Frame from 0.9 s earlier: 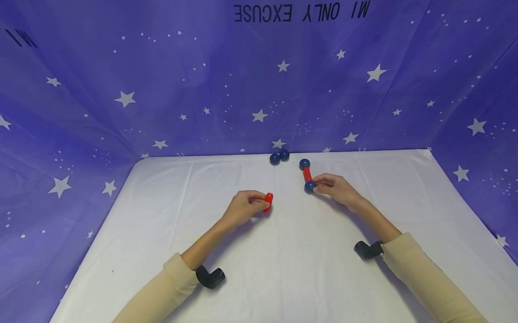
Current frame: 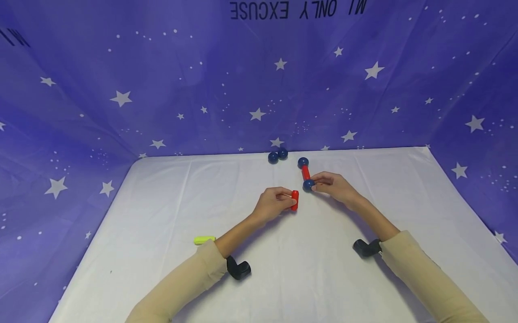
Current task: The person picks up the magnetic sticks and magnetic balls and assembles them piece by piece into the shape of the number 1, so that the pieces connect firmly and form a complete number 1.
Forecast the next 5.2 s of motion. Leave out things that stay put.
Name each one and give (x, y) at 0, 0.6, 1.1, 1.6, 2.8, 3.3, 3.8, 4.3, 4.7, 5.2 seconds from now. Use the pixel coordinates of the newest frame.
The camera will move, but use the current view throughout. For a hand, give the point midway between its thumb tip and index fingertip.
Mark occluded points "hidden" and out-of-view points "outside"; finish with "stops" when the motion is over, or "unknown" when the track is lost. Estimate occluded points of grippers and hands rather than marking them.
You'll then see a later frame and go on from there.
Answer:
red magnetic stick: (295, 200) (304, 199) (309, 199) stops
left hand: (294, 199) (304, 198) (309, 198) stops

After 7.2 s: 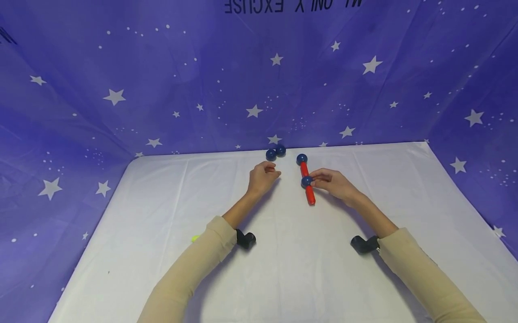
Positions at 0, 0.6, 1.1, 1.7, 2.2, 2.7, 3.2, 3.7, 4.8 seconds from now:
blue magnetic ball: (271, 154) (271, 154) (271, 154) (271, 154) (271, 153) (271, 155) (279, 160) (288, 170) (305, 203)
left hand: (277, 169) (272, 162) (268, 156) (268, 153) (270, 153) (271, 154) (278, 159) (287, 171) (305, 206)

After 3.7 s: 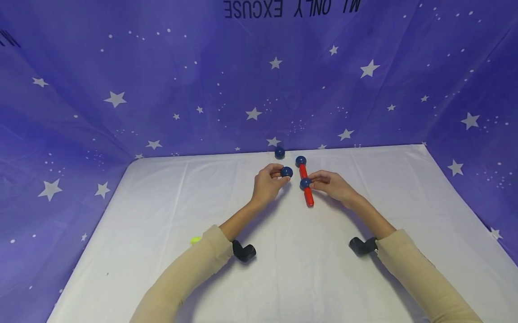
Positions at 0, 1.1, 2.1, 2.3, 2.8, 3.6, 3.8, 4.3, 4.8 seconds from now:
blue magnetic ball: (287, 172) (304, 205) (310, 211) stops
left hand: (286, 173) (304, 208) (310, 213) stops

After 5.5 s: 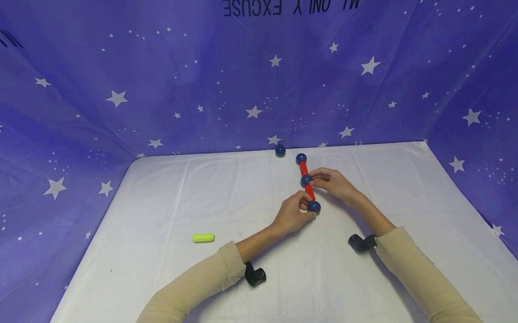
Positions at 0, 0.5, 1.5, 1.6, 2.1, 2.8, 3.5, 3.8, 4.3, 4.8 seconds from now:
yellow magnetic stick: (204, 238) (204, 238) (204, 238) (204, 238) (204, 238) (204, 238) (202, 238) (203, 237) (205, 233) (211, 223)
left hand: (313, 210) (311, 211) (255, 206) (250, 207) (225, 214) (205, 234) (204, 239) (204, 239) (207, 233) (213, 224)

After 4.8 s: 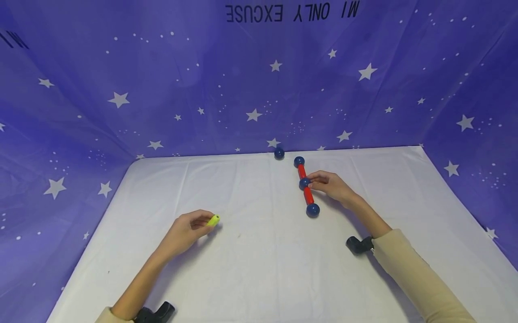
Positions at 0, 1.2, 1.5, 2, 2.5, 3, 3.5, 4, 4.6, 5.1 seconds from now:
yellow magnetic stick: (212, 223) (246, 220) (253, 220) (264, 219) (282, 221) (293, 224) (302, 226) (309, 229) (314, 228) (316, 228)
left hand: (212, 225) (245, 221) (252, 220) (264, 218) (281, 221) (292, 223) (302, 227) (309, 230) (314, 230) (316, 231)

